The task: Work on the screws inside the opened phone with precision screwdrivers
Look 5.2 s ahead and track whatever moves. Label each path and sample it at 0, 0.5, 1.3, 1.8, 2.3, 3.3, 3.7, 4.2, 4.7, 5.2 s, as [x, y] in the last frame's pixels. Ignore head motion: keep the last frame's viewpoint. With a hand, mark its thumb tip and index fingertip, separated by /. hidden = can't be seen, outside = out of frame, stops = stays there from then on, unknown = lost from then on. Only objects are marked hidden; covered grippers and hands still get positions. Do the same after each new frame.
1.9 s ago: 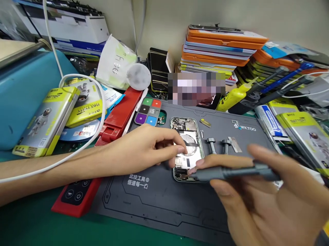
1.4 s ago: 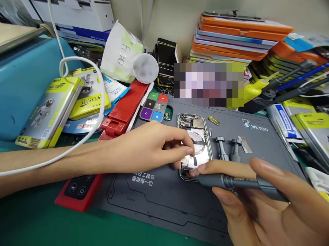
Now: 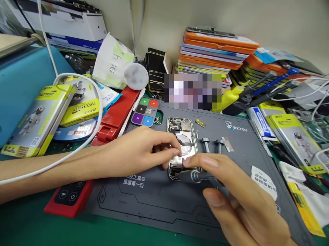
opened smartphone: [182, 149] [186, 151] [176, 148] [167, 150] [175, 161] [175, 160] [174, 160] [175, 160] stops
gray precision screwdriver: [199, 176] [243, 138] [236, 150] [256, 145] [235, 156] [217, 157] [211, 164] [216, 160] [227, 167] [221, 159]
left hand: [177, 154]/[178, 158] [179, 195]/[192, 174] [181, 194]/[185, 176] [176, 166]/[170, 146] [172, 173]/[182, 170] [174, 175]/[182, 170] [174, 175]/[181, 170] [179, 170]/[180, 167] [181, 171]/[177, 169] [178, 168]/[174, 173]
right hand: [204, 187]/[193, 162] [255, 134]/[268, 107] [223, 156]/[246, 120] [232, 155]/[292, 114] [217, 165]/[261, 133] [207, 168]/[236, 140] [206, 168]/[222, 147] [207, 171]/[236, 141] [215, 173]/[249, 144] [212, 170]/[236, 141]

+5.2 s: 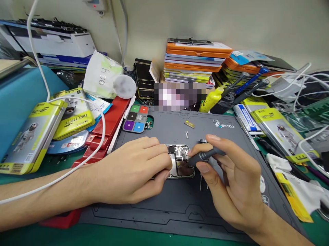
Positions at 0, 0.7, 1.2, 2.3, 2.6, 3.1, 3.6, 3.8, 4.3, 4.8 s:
gray precision screwdriver: [203, 156] [196, 160] [200, 158] [199, 171] [198, 169] [200, 152] [196, 152] [192, 151] [193, 155] [200, 148]
left hand: [166, 168]/[163, 173] [165, 169]/[158, 174] [166, 169]/[157, 174] [169, 174]/[170, 173] [169, 173]/[169, 172] [166, 170]/[165, 172] [165, 168]/[162, 172] [166, 168]/[162, 172] [168, 172]/[165, 172] [168, 186]/[165, 186]
right hand: [199, 167]/[209, 138] [197, 168]/[200, 146] [203, 170]/[210, 138] [196, 177]/[207, 155] [195, 176]/[205, 151] [197, 161]/[210, 129] [193, 161]/[202, 131] [190, 160]/[195, 133] [194, 170]/[198, 139] [196, 158]/[210, 123]

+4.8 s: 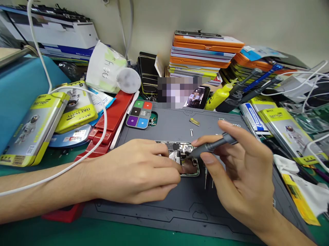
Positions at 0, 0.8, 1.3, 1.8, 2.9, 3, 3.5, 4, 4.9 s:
gray precision screwdriver: [210, 146] [212, 157] [205, 163] [203, 156] [201, 160] [203, 160] [222, 143] [217, 145] [219, 144]
left hand: [174, 184]/[170, 184] [172, 180]/[167, 183] [171, 180]/[168, 183] [171, 181]/[168, 183] [170, 167]/[174, 172] [172, 166]/[176, 170] [176, 160]/[177, 161] [174, 157]/[179, 160] [176, 156]/[177, 157]
right hand: [204, 156]/[223, 120] [205, 164]/[219, 129] [204, 169]/[214, 144] [210, 166]/[215, 136] [203, 166]/[203, 144] [203, 165]/[210, 140] [228, 145]/[238, 115] [220, 147]/[229, 119] [220, 148]/[235, 118]

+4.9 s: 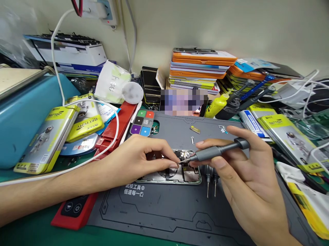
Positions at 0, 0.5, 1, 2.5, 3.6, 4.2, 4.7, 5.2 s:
gray precision screwdriver: [215, 152] [215, 151] [217, 150] [211, 150] [216, 151] [203, 156] [200, 159] [200, 160]
left hand: [176, 164]/[178, 164] [174, 162]/[176, 163] [171, 157]/[179, 160] [176, 163]/[181, 167] [175, 151]/[168, 166] [172, 151]/[164, 166] [174, 150]/[163, 166] [173, 149]/[156, 166]
right hand: [217, 155]/[228, 128] [218, 154]/[229, 128] [218, 152]/[229, 131] [215, 150]/[219, 126] [207, 160]/[231, 128] [197, 169]/[213, 140] [213, 169]/[215, 142] [210, 168]/[211, 142]

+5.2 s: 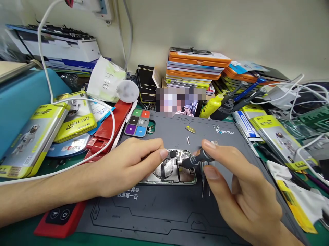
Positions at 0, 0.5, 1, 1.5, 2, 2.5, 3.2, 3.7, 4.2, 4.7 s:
gray precision screwdriver: [196, 160] [198, 159] [198, 158] [194, 157] [225, 145] [213, 151] [212, 151] [212, 150] [209, 150] [208, 150]
left hand: [169, 149]/[151, 167] [170, 152]/[148, 167] [169, 153]/[145, 165] [170, 152]/[153, 166] [173, 165]/[171, 168] [170, 164]/[174, 168] [170, 166]/[177, 167] [168, 164]/[177, 163] [169, 167]/[178, 167] [168, 166]/[178, 169]
right hand: [206, 168]/[207, 142] [206, 168]/[212, 143] [210, 167]/[218, 144] [194, 165]/[205, 137] [222, 152]/[247, 115] [213, 155]/[227, 126] [211, 154]/[227, 131] [212, 152]/[226, 131] [211, 151]/[221, 130] [209, 151]/[216, 128]

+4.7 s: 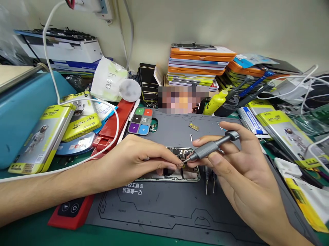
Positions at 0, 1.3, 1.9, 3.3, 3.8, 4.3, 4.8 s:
gray precision screwdriver: [211, 147] [209, 148] [208, 149] [209, 159] [205, 162] [204, 163] [203, 160]
left hand: [171, 164]/[181, 166] [172, 168]/[181, 169] [173, 170]/[182, 171] [172, 165]/[168, 173] [172, 164]/[169, 171] [171, 156]/[174, 155] [172, 184]/[179, 152]
right hand: [213, 148]/[220, 125] [211, 148]/[218, 124] [211, 149]/[216, 124] [204, 165]/[210, 137] [215, 170]/[212, 140] [218, 168]/[214, 142] [206, 166]/[205, 144]

